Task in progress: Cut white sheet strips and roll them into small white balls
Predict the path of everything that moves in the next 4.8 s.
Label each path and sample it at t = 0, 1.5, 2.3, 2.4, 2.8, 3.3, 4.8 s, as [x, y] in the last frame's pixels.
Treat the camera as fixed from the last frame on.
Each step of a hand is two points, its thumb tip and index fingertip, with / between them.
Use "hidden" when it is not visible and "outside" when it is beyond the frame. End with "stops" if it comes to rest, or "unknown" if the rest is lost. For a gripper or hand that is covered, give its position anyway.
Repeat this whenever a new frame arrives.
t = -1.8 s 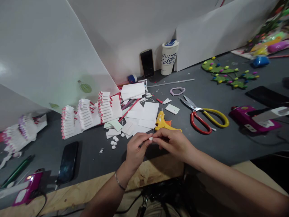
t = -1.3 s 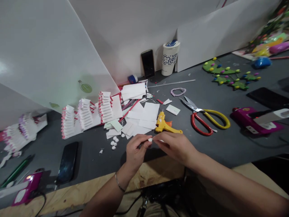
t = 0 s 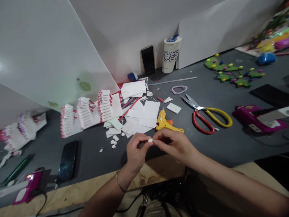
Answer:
left hand: [153, 142]/[151, 141] [152, 144]/[156, 137] [152, 142]/[153, 138] [153, 142]/[153, 138] [153, 143]/[149, 140] [154, 146]/[148, 143] [155, 143]/[152, 137]

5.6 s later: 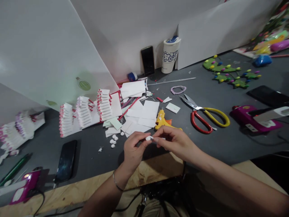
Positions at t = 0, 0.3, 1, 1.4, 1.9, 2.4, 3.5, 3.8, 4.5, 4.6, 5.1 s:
left hand: [152, 141]/[151, 136] [152, 141]/[151, 138] [154, 145]/[148, 142] [153, 143]/[154, 135] [152, 141]/[152, 136] [150, 138]/[150, 134] [149, 142]/[155, 133] [149, 140]/[153, 134] [150, 141]/[151, 137] [151, 141]/[150, 137] [153, 145]/[152, 140]
right hand: [154, 139]/[155, 141] [155, 141]/[155, 143] [152, 145]/[150, 144] [155, 140]/[153, 141] [155, 140]/[154, 142] [154, 139]/[151, 141] [151, 141]/[153, 141] [151, 140]/[153, 141] [150, 142]/[154, 142] [149, 142]/[153, 142] [149, 145]/[153, 144]

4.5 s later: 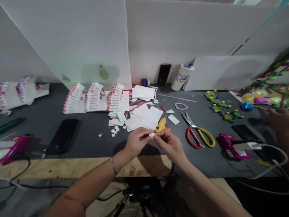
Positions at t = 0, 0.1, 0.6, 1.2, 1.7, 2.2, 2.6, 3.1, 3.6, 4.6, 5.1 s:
left hand: [153, 137]/[155, 134] [154, 137]/[154, 134] [155, 140]/[154, 136] [156, 141]/[154, 137] [156, 142]/[154, 137] [156, 142]/[155, 137] [156, 138]/[156, 133] [154, 134]/[152, 135] [155, 135]/[152, 135] stops
right hand: [154, 136]/[156, 139] [153, 136]/[155, 138] [152, 139]/[154, 140] [154, 139]/[154, 139] [154, 138]/[156, 143] [153, 138]/[156, 144] [156, 137]/[156, 142] [155, 135]/[153, 140] [157, 136]/[153, 140] [157, 135]/[155, 130] [157, 134]/[156, 135]

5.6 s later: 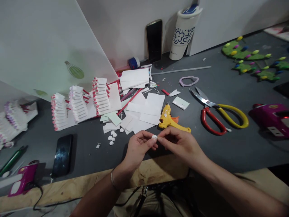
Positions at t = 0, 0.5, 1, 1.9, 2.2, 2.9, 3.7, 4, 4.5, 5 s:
left hand: [158, 139]/[153, 139] [160, 145]/[156, 132] [155, 142]/[157, 135] [159, 142]/[156, 136] [159, 142]/[156, 138] [159, 140]/[155, 139] [156, 138]/[154, 136] [156, 137]/[153, 135] [156, 140]/[153, 132] [157, 141]/[155, 135]

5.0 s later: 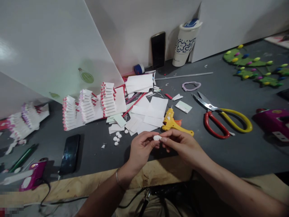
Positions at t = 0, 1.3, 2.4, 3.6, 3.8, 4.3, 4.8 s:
small rolled white strip: [157, 138] [158, 137] [142, 127] stops
yellow hot glue gun: [173, 124] [173, 124] [167, 152] [164, 156] stops
left hand: [160, 141]/[158, 135] [158, 138]/[158, 138] [140, 128]/[145, 127] stops
right hand: [161, 139]/[159, 139] [168, 134]/[166, 133] [162, 159]/[168, 152] [166, 156]/[170, 157] [169, 155]/[172, 158] stops

